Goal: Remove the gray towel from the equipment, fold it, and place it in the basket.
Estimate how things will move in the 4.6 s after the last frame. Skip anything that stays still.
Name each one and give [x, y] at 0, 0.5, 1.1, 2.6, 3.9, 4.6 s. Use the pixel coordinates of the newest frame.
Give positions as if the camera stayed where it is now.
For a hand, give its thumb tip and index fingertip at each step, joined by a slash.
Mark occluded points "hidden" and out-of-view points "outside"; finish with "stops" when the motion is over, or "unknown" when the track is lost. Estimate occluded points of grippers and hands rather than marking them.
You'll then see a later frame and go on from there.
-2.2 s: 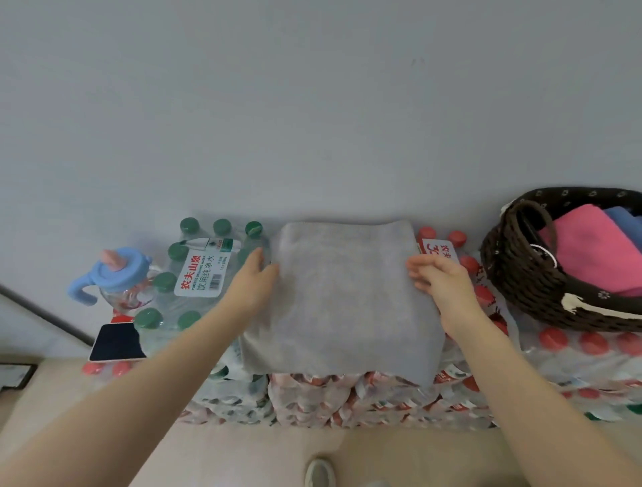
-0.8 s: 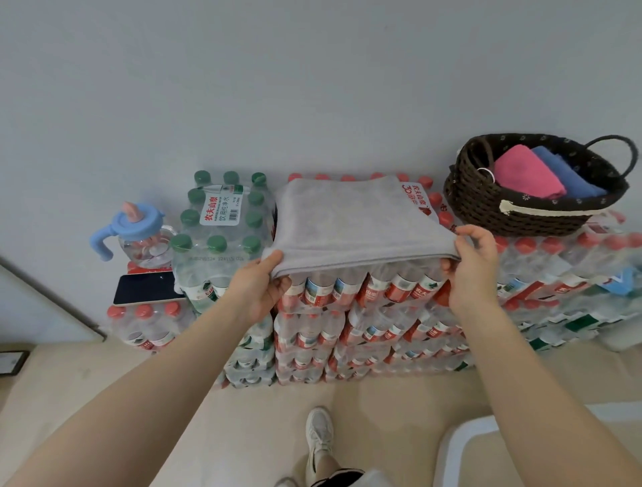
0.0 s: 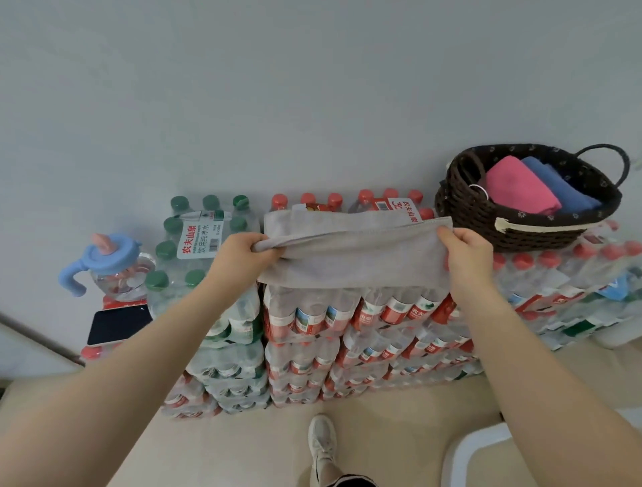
gray towel: [353, 249] [344, 244] [340, 244] [328, 238] [305, 240] [333, 231]
left hand: [282, 246]/[276, 257] [279, 211]/[271, 222] [270, 201]/[261, 201] [384, 256]/[381, 216] [289, 223]/[280, 233] [340, 207]/[339, 199]
right hand: [439, 227]/[436, 240] [406, 211]/[407, 224] [405, 213]/[416, 201] [391, 214]/[385, 215] [299, 221]/[314, 202] [341, 192]/[319, 206]

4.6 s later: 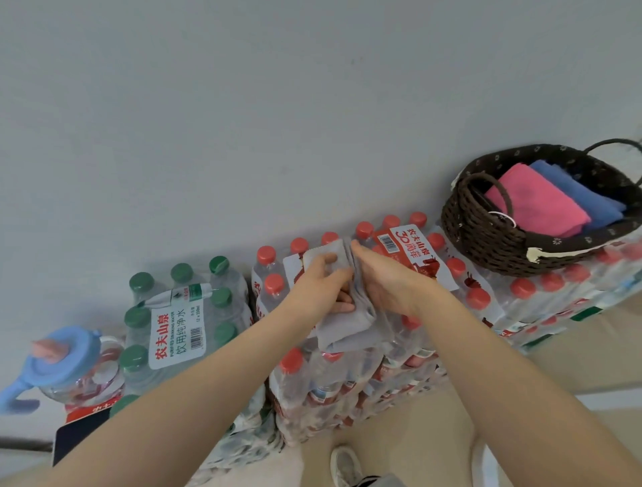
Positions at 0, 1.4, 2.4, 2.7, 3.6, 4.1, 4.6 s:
gray towel: [343, 296] [348, 293] [543, 165] [558, 171] [527, 204] [530, 203] [573, 199]
left hand: [347, 268]/[342, 252] [338, 365]/[329, 265] [499, 158]/[498, 144] [526, 163]/[521, 117] [510, 216]/[497, 218] [519, 202]/[499, 209] [386, 243]/[379, 244]
right hand: [344, 247]/[321, 268] [337, 362]/[350, 305] [588, 167]/[577, 154] [570, 188]/[582, 168] [504, 222]/[477, 197] [510, 235]/[487, 210] [427, 215]/[419, 223]

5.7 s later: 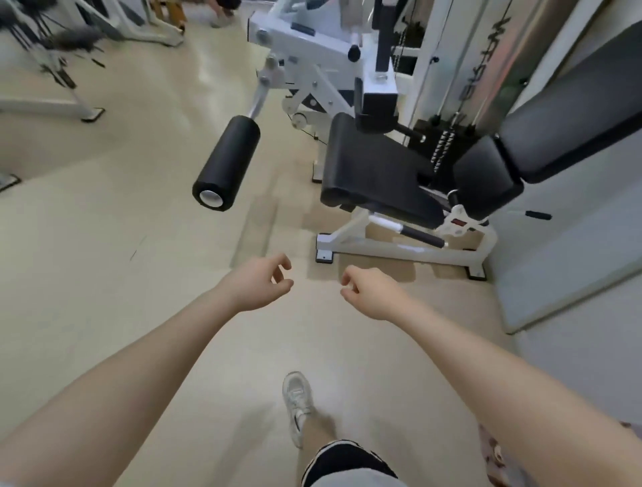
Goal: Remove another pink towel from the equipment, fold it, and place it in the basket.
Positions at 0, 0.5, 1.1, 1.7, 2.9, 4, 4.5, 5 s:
pink towel: hidden [327, 23] [327, 23] [327, 23] [320, 19] [168, 37] [122, 99] [87, 168]
left hand: [292, 277]/[291, 266] [177, 138]/[179, 140] [124, 67]/[129, 72] [208, 13]/[212, 16] [296, 13]/outside outside/[173, 10] [95, 71]/[85, 70] [39, 117]/[45, 124]
right hand: [344, 285]/[344, 283] [218, 149]/[223, 153] [157, 78]/[167, 78] [241, 18]/[248, 20] outside outside [83, 55]/[73, 46] [32, 130]/[38, 122]

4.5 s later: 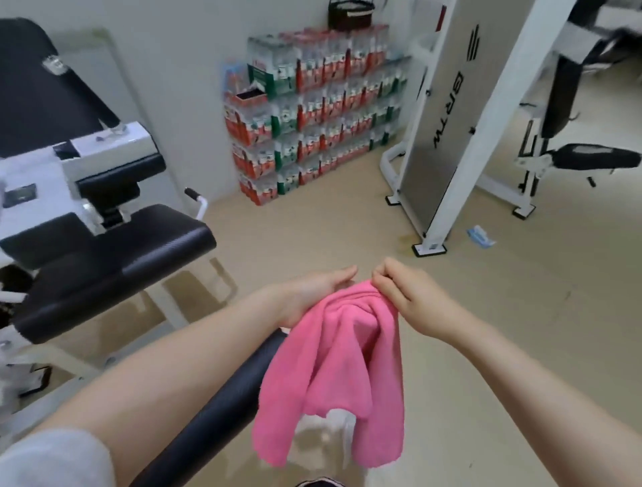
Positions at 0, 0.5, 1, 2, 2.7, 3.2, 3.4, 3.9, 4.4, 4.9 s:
pink towel: [336, 367] [399, 183] [392, 140] [334, 63] [304, 34] [296, 49] [296, 56] [296, 56] [301, 43] [300, 45]
left hand: [361, 272]/[376, 296] [417, 151]/[415, 155] [393, 94]/[386, 92] [327, 34]/[323, 32] [279, 3]/[278, 4] [270, 18]/[270, 23] [301, 23]/[300, 28] [304, 28]/[295, 28] [277, 23]/[274, 25] [264, 36]/[259, 38]
right hand: [370, 274]/[378, 290] [422, 148]/[415, 138] [401, 86]/[401, 90] [356, 36]/[353, 39] [317, 10]/[316, 13] [300, 16]/[301, 20] [299, 23]/[299, 26] [321, 21]/[324, 19] [286, 19]/[283, 22] [261, 34]/[260, 37]

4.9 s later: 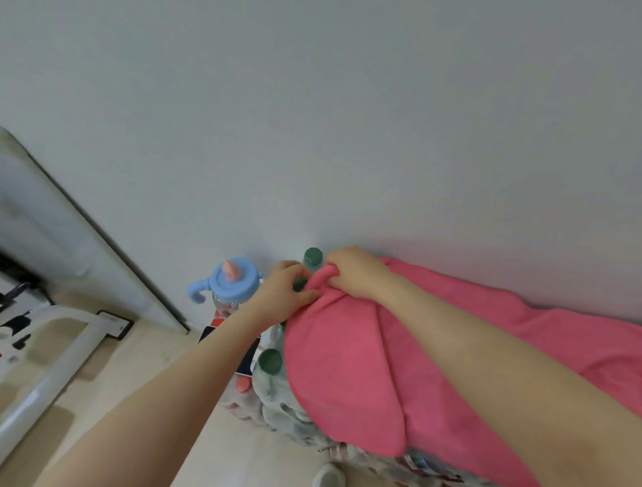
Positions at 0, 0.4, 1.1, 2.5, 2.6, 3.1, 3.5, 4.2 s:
pink towel: [451, 372] [452, 366] [440, 371] [568, 427] [573, 431] [572, 434] [600, 461] [593, 464]
left hand: [320, 290]/[314, 279] [334, 307]/[344, 295] [263, 339]/[258, 349] outside outside [609, 466]/[590, 478] [626, 472]/[629, 453] outside
right hand: [328, 275]/[328, 274] [358, 216]/[353, 207] [376, 299]/[362, 294] outside outside outside/[628, 468] outside outside/[608, 474]

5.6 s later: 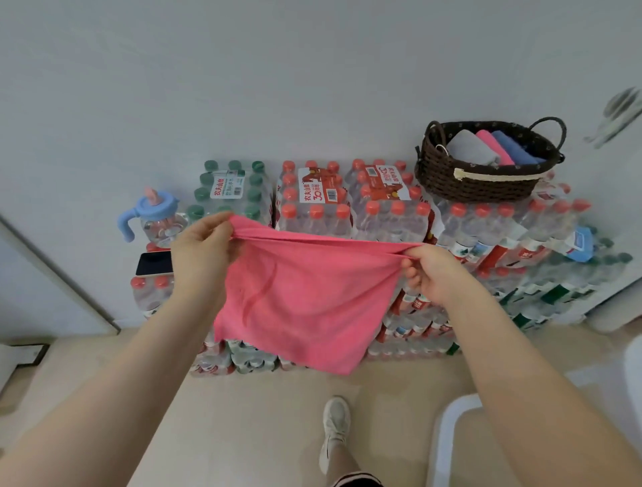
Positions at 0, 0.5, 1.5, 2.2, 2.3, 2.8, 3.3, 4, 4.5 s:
pink towel: [309, 293] [339, 217] [341, 192] [345, 190] [345, 189] [345, 174] [341, 180] [339, 181] [335, 179]
left hand: [226, 224]/[232, 209] [274, 186]/[278, 184] [291, 187]/[282, 190] [298, 218]/[298, 219] [291, 211]/[288, 211] [296, 176]/[295, 167] [292, 159]/[289, 166] [334, 171]/[322, 163] [374, 176]/[370, 162]
right hand: [406, 255]/[397, 254] [400, 184]/[396, 184] [395, 177]/[391, 175] [418, 223]/[410, 229] [417, 218]/[414, 215] [404, 158]/[400, 159] [392, 160]/[397, 162] [349, 177]/[351, 163] [382, 171]/[383, 181]

